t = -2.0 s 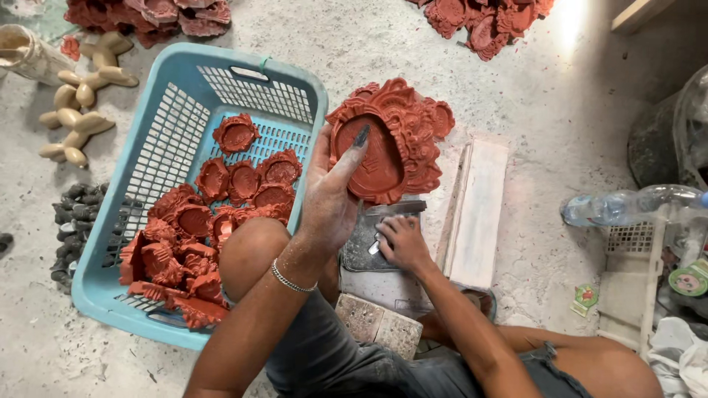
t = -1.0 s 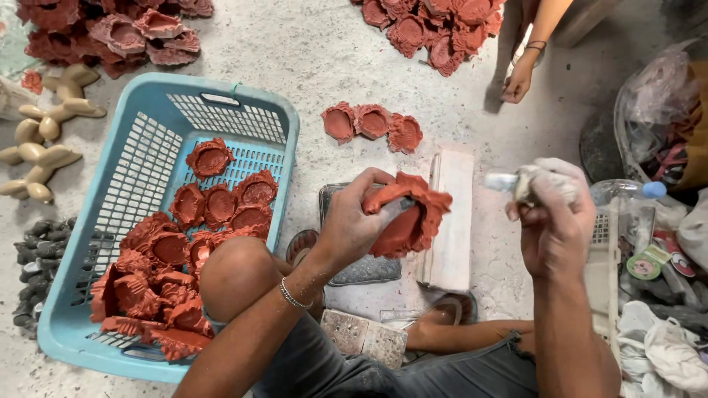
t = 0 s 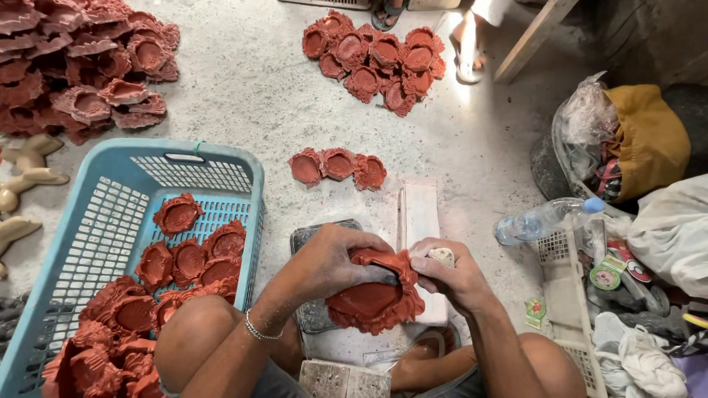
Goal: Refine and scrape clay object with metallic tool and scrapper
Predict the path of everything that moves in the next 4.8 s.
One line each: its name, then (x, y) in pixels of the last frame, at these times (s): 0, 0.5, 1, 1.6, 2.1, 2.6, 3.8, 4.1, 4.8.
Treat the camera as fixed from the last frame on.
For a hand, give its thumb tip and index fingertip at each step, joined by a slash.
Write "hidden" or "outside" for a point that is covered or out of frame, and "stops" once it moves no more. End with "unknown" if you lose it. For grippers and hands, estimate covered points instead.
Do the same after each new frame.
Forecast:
ornate red clay ashtray: (376, 291) (365, 296) (368, 278) (372, 278) (378, 268) (367, 242) (412, 270) stops
knife with cloth-wrapped handle: (440, 258) (428, 262) (411, 297) (408, 336) (402, 260) (413, 224) (495, 264) (449, 256) (448, 254)
long white sanding block: (420, 234) (420, 234) (420, 234) (422, 251) (423, 190) (431, 158) (443, 133) stops
left hand: (387, 276)/(392, 257) (379, 282)/(387, 261) (378, 267)/(380, 246) (383, 261)/(380, 249) (386, 254)/(381, 247) (371, 230)/(370, 220) (410, 269)/(395, 253) (417, 261)/(393, 252) (398, 258)/(394, 251)
right hand: (411, 261)/(411, 267) (405, 267)/(403, 276) (408, 265)/(404, 270) (428, 308)/(419, 323) (418, 240)/(407, 254) (428, 205)/(420, 216) (504, 286)/(503, 254) (443, 273)/(453, 249) (427, 265)/(444, 249)

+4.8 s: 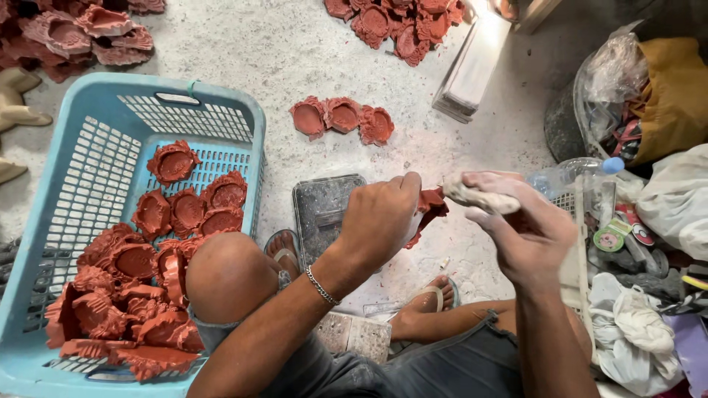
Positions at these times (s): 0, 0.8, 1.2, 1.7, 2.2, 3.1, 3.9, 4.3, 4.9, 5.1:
ornate red clay ashtray: (428, 212) (439, 200) (439, 202) (434, 210) (439, 232) (434, 253) (428, 256) (429, 254) (432, 240) (432, 224)
knife with cloth-wrapped handle: (476, 197) (488, 169) (488, 168) (579, 162) (544, 200) (538, 243) (595, 216) (619, 216) (547, 218) (517, 222)
left hand: (415, 203)/(412, 195) (410, 195)/(423, 193) (416, 189)/(424, 197) (414, 203)/(410, 190) (433, 216)/(436, 201) (430, 225)/(437, 214) (432, 235)/(428, 229) (430, 234)/(430, 227) (431, 226)/(428, 214) (421, 208)/(415, 189)
right hand: (454, 206)/(475, 189) (507, 153)/(513, 149) (505, 154)/(509, 153) (601, 162)/(596, 160) (561, 211)/(575, 198) (532, 261)/(558, 250) (619, 241)/(619, 226) (672, 206)/(641, 195) (543, 204)/(536, 200) (520, 213)/(497, 200)

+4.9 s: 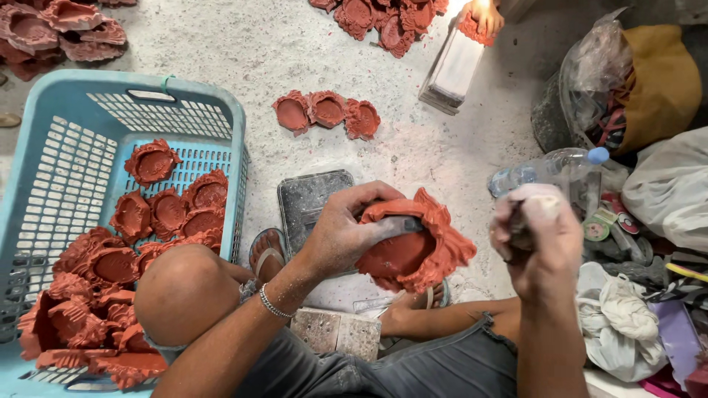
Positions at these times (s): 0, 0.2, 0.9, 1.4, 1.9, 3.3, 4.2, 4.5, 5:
ornate red clay ashtray: (416, 240) (416, 223) (420, 229) (422, 220) (419, 204) (404, 216) (422, 242) (424, 245) (419, 229)
knife with cloth-wrapped handle: (533, 214) (503, 219) (502, 236) (534, 213) (575, 236) (542, 198) (551, 219) (561, 214) (560, 201)
left hand: (414, 226)/(411, 213) (404, 206)/(398, 187) (416, 235)/(415, 207) (394, 242)/(421, 209) (402, 226)/(429, 209) (376, 194)/(382, 185) (408, 224)/(412, 211) (413, 229)/(416, 219) (411, 217)/(413, 200)
right hand: (529, 200)/(521, 196) (505, 210)/(483, 196) (461, 233)/(469, 222) (514, 224)/(508, 196) (598, 238)/(578, 195) (559, 210)/(559, 179) (581, 216)/(572, 197) (597, 200)/(584, 190) (590, 190)/(568, 177)

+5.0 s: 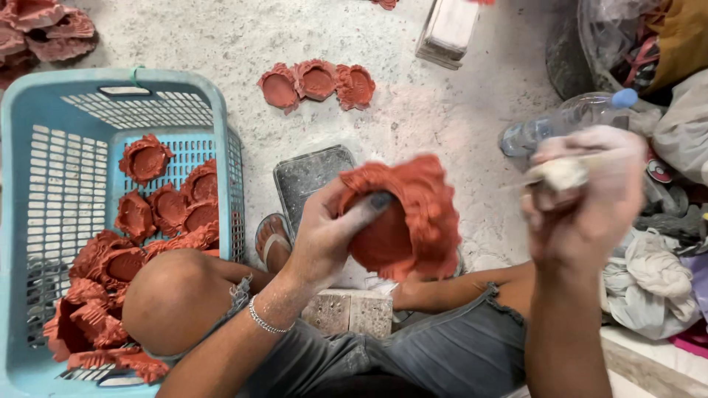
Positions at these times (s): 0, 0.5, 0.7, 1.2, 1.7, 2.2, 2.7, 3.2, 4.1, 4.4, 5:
ornate red clay ashtray: (402, 219) (355, 168) (355, 167) (369, 173) (368, 176) (332, 144) (352, 156) (374, 179) (405, 226) (383, 191) (346, 148)
knife with cloth-wrapped handle: (559, 177) (537, 164) (514, 180) (531, 180) (511, 184) (499, 174) (435, 215) (446, 219) (489, 230) (507, 199) (499, 176)
left hand: (390, 207)/(394, 186) (318, 157)/(339, 147) (325, 161)/(341, 148) (339, 171)/(344, 150) (339, 173)/(343, 151) (306, 153)/(317, 135) (318, 160)/(327, 139) (347, 180)/(350, 166) (397, 232)/(398, 208) (381, 211)/(378, 200) (330, 160)/(343, 145)
right hand: (595, 163)/(568, 147) (545, 174)/(550, 155) (525, 192)/(544, 168) (543, 190)/(553, 168) (530, 190)/(540, 167) (516, 183)/(533, 170) (447, 179)/(441, 174) (422, 211)/(420, 187) (442, 225)/(445, 217) (513, 153)/(492, 149) (508, 179)/(511, 146)

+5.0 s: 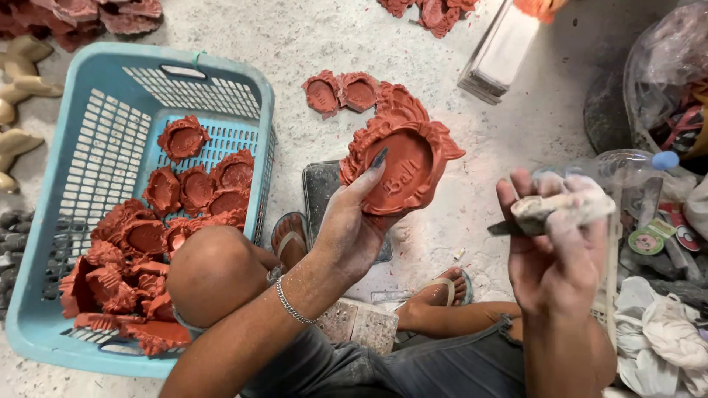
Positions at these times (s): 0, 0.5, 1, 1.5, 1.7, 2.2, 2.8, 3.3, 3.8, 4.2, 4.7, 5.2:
ornate red clay ashtray: (399, 158) (419, 164) (422, 165) (417, 158) (411, 152) (411, 134) (458, 168) (402, 152) (385, 150) (397, 162) (389, 156) (389, 155)
knife with cloth-wrapped handle: (551, 210) (531, 234) (488, 242) (483, 238) (471, 233) (462, 210) (539, 186) (535, 214) (517, 270) (509, 277) (490, 270) (475, 262)
left hand: (383, 167)/(396, 155) (389, 166)/(402, 158) (393, 171)/(412, 164) (389, 163)/(404, 153) (387, 160)/(402, 153) (400, 151)/(388, 137) (426, 176)/(427, 159) (396, 157)/(382, 134) (368, 148)/(363, 132) (374, 154)/(385, 149) stops
right hand: (560, 214)/(567, 183) (526, 253)/(545, 222) (500, 263)/(520, 231) (461, 262)/(477, 232) (479, 252)/(497, 223) (474, 183)/(453, 193) (510, 186)/(510, 189) (535, 210)/(530, 178) (479, 277)/(523, 257) (497, 301)/(542, 270) (465, 282)/(496, 254) (463, 288)/(494, 260)

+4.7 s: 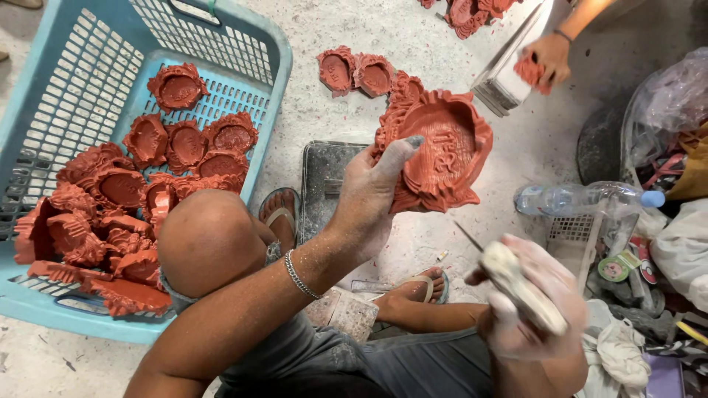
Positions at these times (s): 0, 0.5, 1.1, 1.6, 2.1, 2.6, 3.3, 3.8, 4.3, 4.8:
ornate red clay ashtray: (431, 149) (433, 148) (439, 151) (437, 147) (463, 163) (474, 219) (482, 254) (478, 253) (478, 255) (479, 264)
knife with cloth-wrapped handle: (517, 282) (503, 271) (537, 278) (524, 285) (635, 242) (654, 266) (641, 255) (647, 259) (635, 256) (654, 260)
left hand: (415, 146)/(422, 142) (417, 146)/(423, 142) (416, 148)/(419, 133) (415, 143)/(414, 134) (469, 207)/(428, 172) (473, 234)/(457, 195) (451, 273)/(445, 241) (449, 274)/(445, 241) (447, 274)/(441, 242) (447, 279)/(440, 245)
right hand: (489, 289)/(525, 267) (487, 295)/(524, 273) (510, 293)/(499, 278) (500, 294)/(528, 259) (646, 257)/(651, 239) (680, 282)/(676, 245) (653, 257)/(653, 234) (672, 266)/(664, 240) (673, 254)/(659, 234) (696, 272)/(679, 239)

